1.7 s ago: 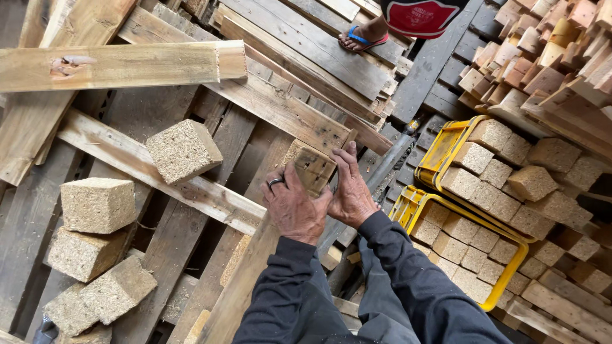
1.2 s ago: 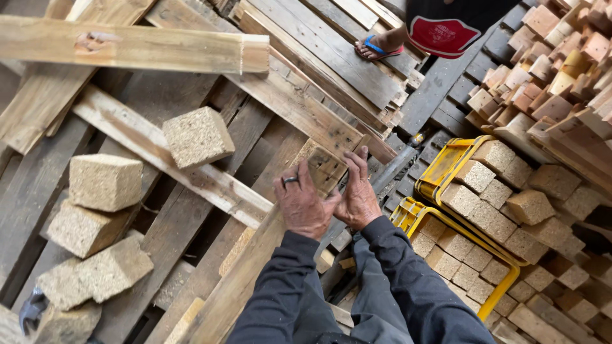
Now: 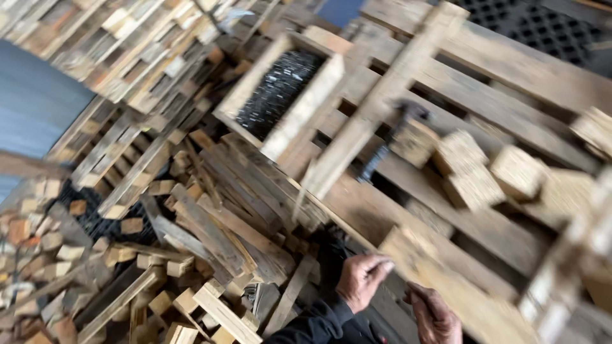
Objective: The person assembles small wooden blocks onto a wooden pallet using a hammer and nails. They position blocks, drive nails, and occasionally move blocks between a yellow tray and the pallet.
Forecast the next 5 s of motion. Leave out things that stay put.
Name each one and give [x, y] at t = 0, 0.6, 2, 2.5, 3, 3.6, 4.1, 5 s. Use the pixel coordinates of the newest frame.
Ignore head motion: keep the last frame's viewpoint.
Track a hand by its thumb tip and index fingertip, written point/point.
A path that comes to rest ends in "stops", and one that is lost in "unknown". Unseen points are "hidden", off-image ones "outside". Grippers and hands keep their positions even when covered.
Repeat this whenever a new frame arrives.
handful of nails: hidden hidden [267, 115] [268, 117] [267, 126] [345, 136] [460, 294] [482, 317]
left hand: [390, 263]/[391, 262] [242, 139]/[242, 133] [261, 114]/[270, 111] [267, 109]/[270, 112] [261, 109]/[272, 112] [336, 104]/[342, 113] [452, 236]/[468, 268] [491, 291]/[494, 298]
right hand: [414, 297]/[411, 284] [268, 132]/[261, 123] [271, 115]/[263, 100] [270, 110]/[267, 107] [284, 108]/[285, 110] [349, 148]/[359, 142] [455, 310]/[462, 312] [489, 338]/[500, 336]

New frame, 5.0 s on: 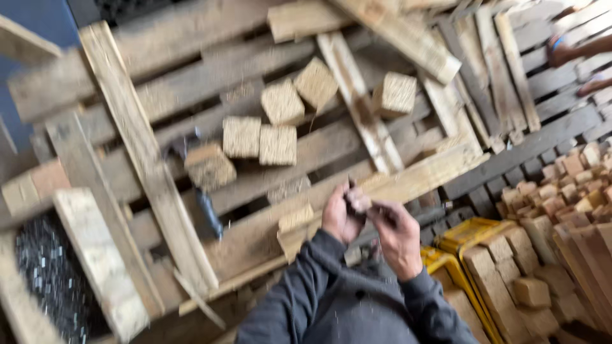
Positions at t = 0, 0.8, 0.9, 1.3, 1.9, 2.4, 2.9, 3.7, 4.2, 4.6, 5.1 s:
claw hammer: [199, 191] [199, 191] [199, 191] [199, 191] [199, 191] [170, 173] [174, 148] [475, 240] [507, 214] [525, 202] outside
handful of nails: [358, 204] [382, 238] [380, 248] [365, 243] [287, 208] [195, 249] [293, 216] [438, 168] [441, 175] [445, 173] [432, 154]
left hand: [345, 181]/[350, 183] [378, 237]/[378, 243] [374, 241]/[376, 248] [363, 226]/[377, 233] [279, 210]/[286, 203] [196, 239]/[198, 235] [258, 235]/[258, 230] [450, 168]/[446, 163] [451, 174]/[451, 170] [450, 171]/[454, 165] [441, 146]/[440, 144]
right hand: [371, 214]/[373, 204] [406, 247]/[406, 243] [403, 256]/[406, 251] [419, 241]/[420, 234] [290, 208]/[287, 204] [187, 208]/[208, 181] [219, 226]/[222, 207] [426, 274]/[424, 273] [460, 251]/[448, 254] [482, 238]/[469, 245] [576, 259]/[551, 261]

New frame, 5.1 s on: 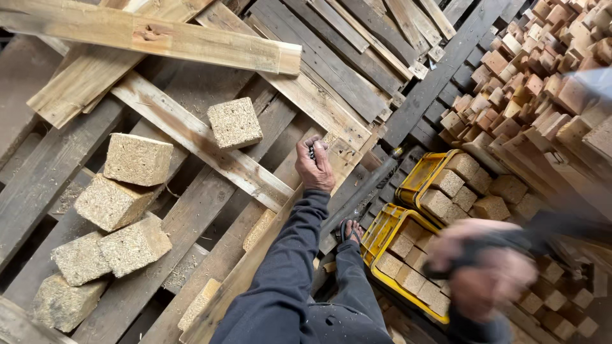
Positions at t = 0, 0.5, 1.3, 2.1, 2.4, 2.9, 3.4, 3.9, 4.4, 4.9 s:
claw hammer: [550, 225] [495, 193] [423, 195] [526, 247] [371, 180] [359, 193] [375, 206] [403, 194] [439, 181] [457, 179]
handful of nails: [313, 151] [307, 150] [311, 148] [300, 147] [303, 144] [304, 156] [320, 163] [323, 160] [297, 149] [292, 146]
left hand: [316, 139]/[317, 134] [309, 133]/[308, 134] [315, 131]/[310, 119] [310, 133]/[309, 137] [312, 130]/[311, 134] [323, 148]/[320, 146] [333, 160]/[329, 155] [331, 155]/[332, 149] [298, 133]/[296, 127] [294, 130]/[295, 130]
right hand: [472, 243]/[454, 246] [447, 218]/[430, 224] [384, 211]/[390, 206] [452, 255]/[431, 240] [376, 206]/[377, 220] [360, 223]/[360, 232] [374, 237]/[370, 246] [398, 229]/[392, 234] [432, 211]/[417, 221] [444, 223]/[419, 221]

